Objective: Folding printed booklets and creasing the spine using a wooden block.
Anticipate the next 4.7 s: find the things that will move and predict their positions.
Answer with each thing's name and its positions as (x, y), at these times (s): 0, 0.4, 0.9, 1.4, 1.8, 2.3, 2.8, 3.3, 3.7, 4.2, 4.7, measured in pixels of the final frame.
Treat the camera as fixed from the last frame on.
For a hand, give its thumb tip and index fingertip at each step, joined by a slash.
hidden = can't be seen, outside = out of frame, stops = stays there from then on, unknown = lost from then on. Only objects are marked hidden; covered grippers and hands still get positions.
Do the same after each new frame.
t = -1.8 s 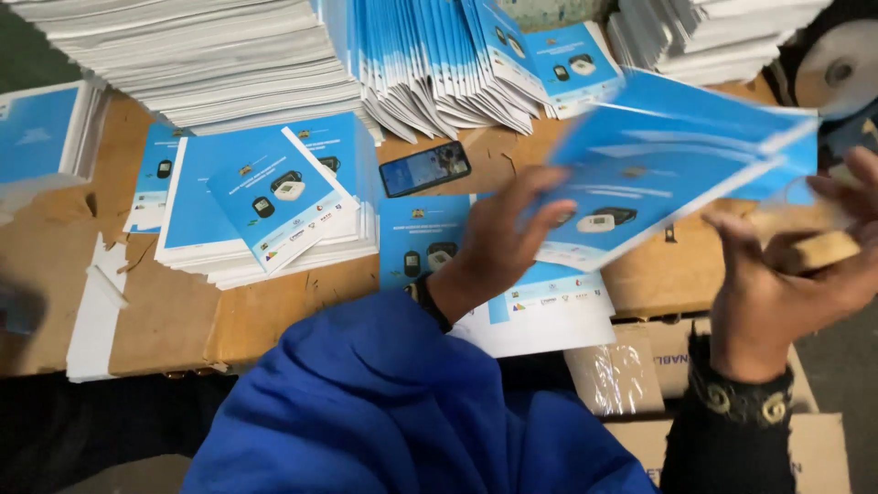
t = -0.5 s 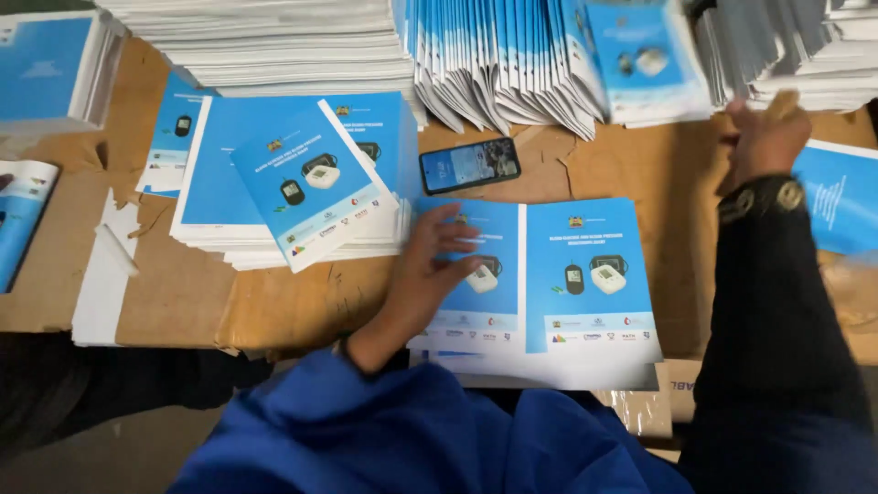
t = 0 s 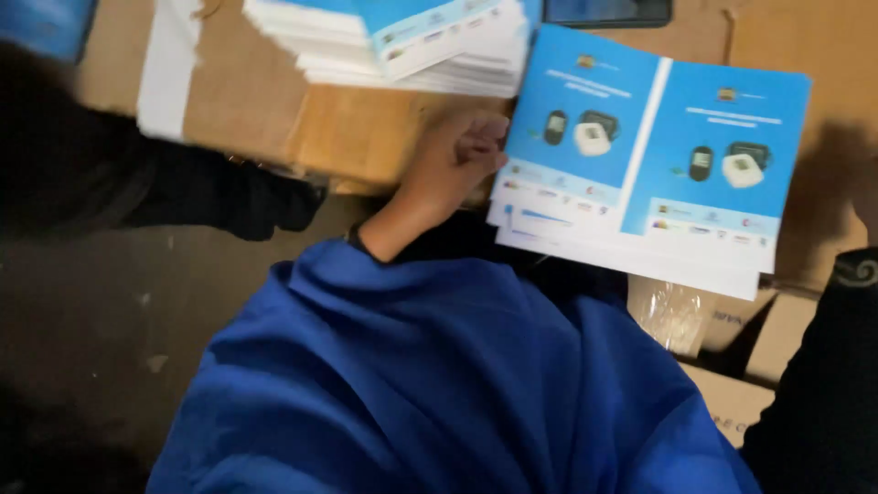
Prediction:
wooden block: outside outside (813, 190) stops
blue printed booklet: (582, 126) (591, 132) (646, 122) (646, 149) (656, 146) (650, 149) (650, 150) (651, 150) (639, 153) stops
left hand: (507, 147)/(501, 114) (514, 166)/(510, 143) (548, 190)/(541, 169) (560, 179)/(570, 155) (565, 194)/(600, 192) (570, 210)/(600, 214) (588, 250)/(610, 220) (617, 258)/(639, 222) (605, 257)/(626, 231) (612, 263)/(618, 256) (614, 261)/(600, 265)

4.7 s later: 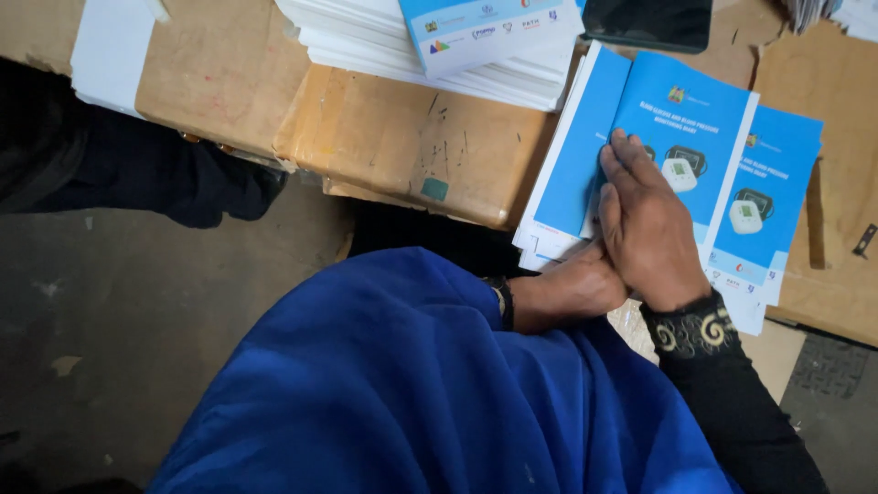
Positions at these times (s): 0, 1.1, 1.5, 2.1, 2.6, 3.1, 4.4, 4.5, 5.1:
wooden block: (815, 213) (815, 213) (815, 213) (659, 191) (603, 243) (653, 178) (812, 144) (828, 191) (821, 210)
blue printed booklet: (675, 162) (657, 171) (675, 171) (654, 171) (655, 174) (646, 196) (650, 217) (662, 226) (785, 182)
left hand: (636, 273)/(614, 274) (602, 272)/(608, 267) (637, 277)/(669, 243) (637, 283)/(650, 253) (640, 289)/(631, 268) (559, 231)/(577, 205) (603, 300)/(602, 298) (619, 307)/(617, 309) (651, 337)/(664, 318)
right hand: (608, 185)/(601, 147) (582, 261)/(571, 235) (839, 215)/(877, 196) (654, 204)/(663, 161) (605, 251)/(589, 235) (661, 191)/(658, 162) (822, 140)/(829, 107) (837, 171)/(863, 158) (814, 261)/(841, 226)

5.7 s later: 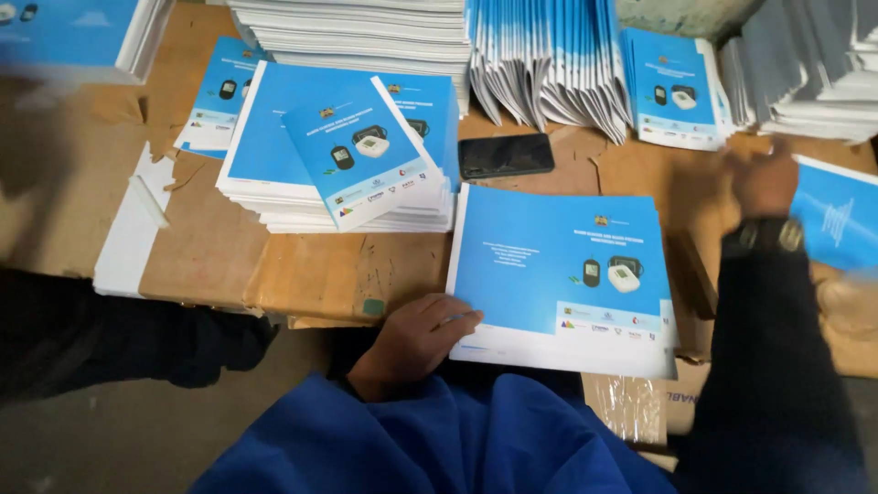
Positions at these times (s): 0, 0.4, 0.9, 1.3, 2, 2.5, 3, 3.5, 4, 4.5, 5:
blue printed booklet: (560, 268) (509, 290) (497, 324) (498, 326) (514, 356) (510, 362) (505, 366) (542, 355) (610, 400) (624, 387) (615, 369)
left hand: (467, 317)/(478, 310) (441, 307)/(428, 298) (440, 310)/(455, 277) (424, 302)/(454, 283) (466, 317)/(466, 287) (457, 321)/(457, 290) (444, 317)/(462, 290) (466, 311)/(480, 280) (514, 286)/(535, 291) (500, 276)/(488, 231) (486, 283)/(478, 262)
right hand: (730, 144)/(763, 130) (633, 343)/(653, 313) (621, 337)/(632, 313) (614, 333)/(632, 308) (517, 352)/(515, 324) (511, 357)/(514, 328) (510, 357)/(515, 328) (510, 353)/(518, 326) (691, 332)/(715, 319) (671, 314)/(707, 300) (650, 320)/(684, 303)

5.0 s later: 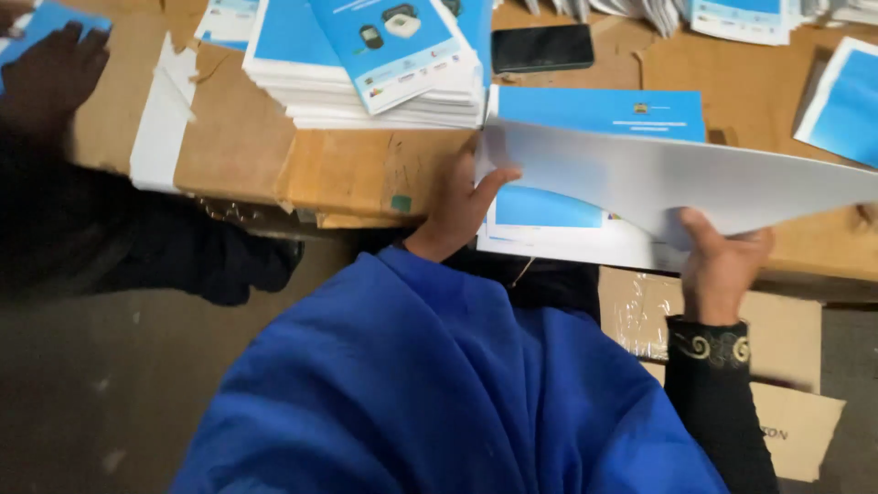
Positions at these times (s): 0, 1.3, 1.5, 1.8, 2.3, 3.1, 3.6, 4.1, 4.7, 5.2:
blue printed booklet: (658, 181) (566, 139) (592, 156) (589, 187) (572, 252) (560, 282) (559, 272) (576, 259) (601, 253) (555, 190)
left hand: (515, 165)/(507, 145) (481, 171)/(498, 131) (503, 194)/(518, 155) (501, 194)/(462, 91) (561, 245)/(524, 232) (562, 241)/(558, 244) (561, 238)/(555, 247) (547, 229)/(541, 195) (524, 198)/(532, 193) (510, 131)/(514, 129)
right hand: (683, 207)/(722, 189) (684, 224)/(687, 194) (613, 228)/(659, 167) (625, 232)/(658, 195) (597, 274)/(618, 226) (572, 292)/(596, 231) (565, 262)/(581, 248) (617, 235)/(635, 238) (653, 213)/(677, 195) (561, 155)/(566, 115)

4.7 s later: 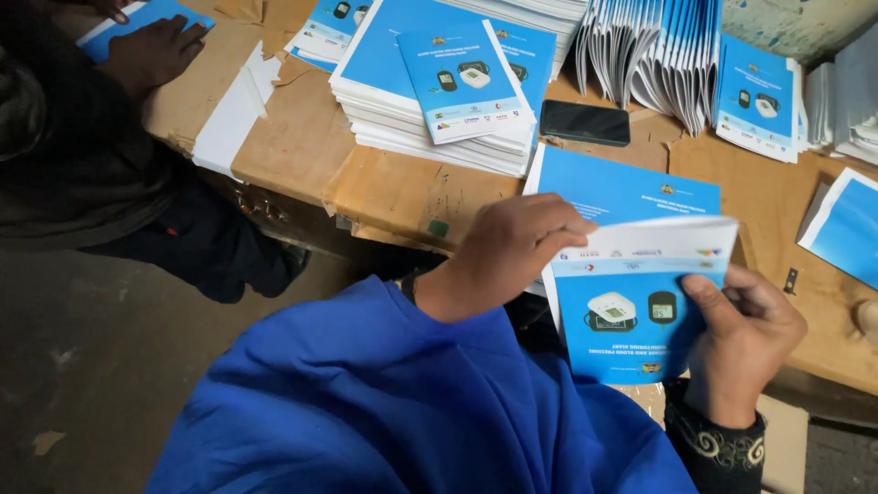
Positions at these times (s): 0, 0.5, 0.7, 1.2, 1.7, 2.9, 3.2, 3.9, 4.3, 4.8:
wooden block: (748, 250) (748, 250) (748, 250) (741, 242) (650, 239) (737, 268) (741, 276) (752, 291) stops
blue printed booklet: (638, 299) (585, 244) (580, 239) (585, 239) (584, 235) (580, 238) (599, 253) (701, 195) (677, 245) (677, 265)
left hand: (582, 234)/(589, 232) (553, 184)/(558, 183) (546, 185)/(547, 192) (582, 243)/(588, 195) (590, 255)/(577, 186) (583, 256)/(586, 189) (602, 235)/(644, 213) (628, 171)/(632, 159) (602, 222)/(585, 210) (629, 240)/(619, 221)
right hand: (686, 274)/(708, 262) (596, 214)/(606, 180) (570, 230)/(597, 177) (738, 244)/(763, 218) (666, 251)/(636, 228) (749, 289)/(743, 269) (757, 285)/(770, 272) (754, 287)/(756, 281) (755, 258)/(799, 249) (765, 248)/(780, 254)

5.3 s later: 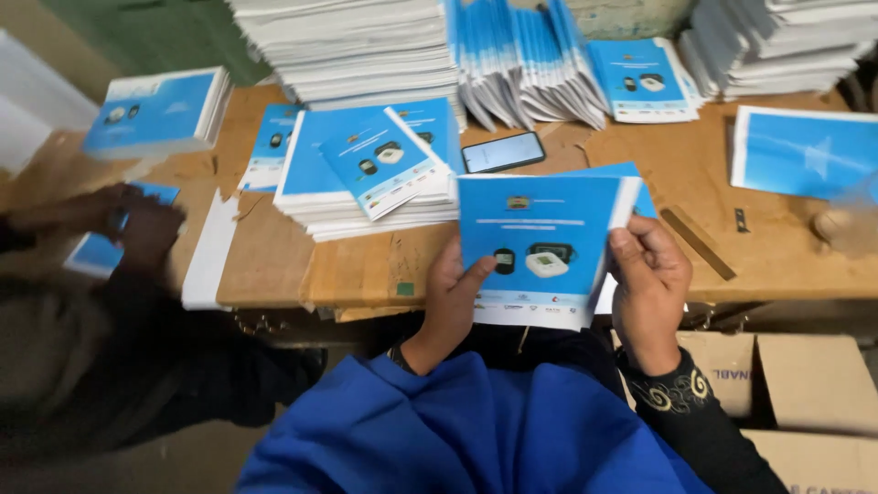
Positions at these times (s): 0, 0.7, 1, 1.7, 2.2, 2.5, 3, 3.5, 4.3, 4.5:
wooden block: (698, 244) (698, 244) (698, 244) (698, 244) (698, 244) (698, 244) (698, 244) (698, 244) (559, 229) (513, 219)
blue printed booklet: (539, 252) (534, 300) (531, 305) (523, 312) (545, 248) (558, 231) (565, 226) (573, 227) (559, 230) (562, 234)
left hand: (497, 254)/(486, 218) (499, 246)/(506, 255) (503, 256)/(503, 256) (504, 255)/(499, 261) (517, 194)/(502, 195) (523, 171)/(514, 178) (517, 187)/(522, 188) (540, 225)/(528, 218) (498, 203)/(532, 195) (510, 212)/(527, 199)
right hand: (620, 230)/(616, 224) (592, 272)/(591, 265) (596, 277)/(597, 265) (578, 272)/(578, 266) (556, 212)/(573, 175) (573, 211)/(566, 178) (541, 239)/(524, 217) (562, 235)/(552, 210) (554, 229)/(537, 219) (508, 208)/(494, 212)

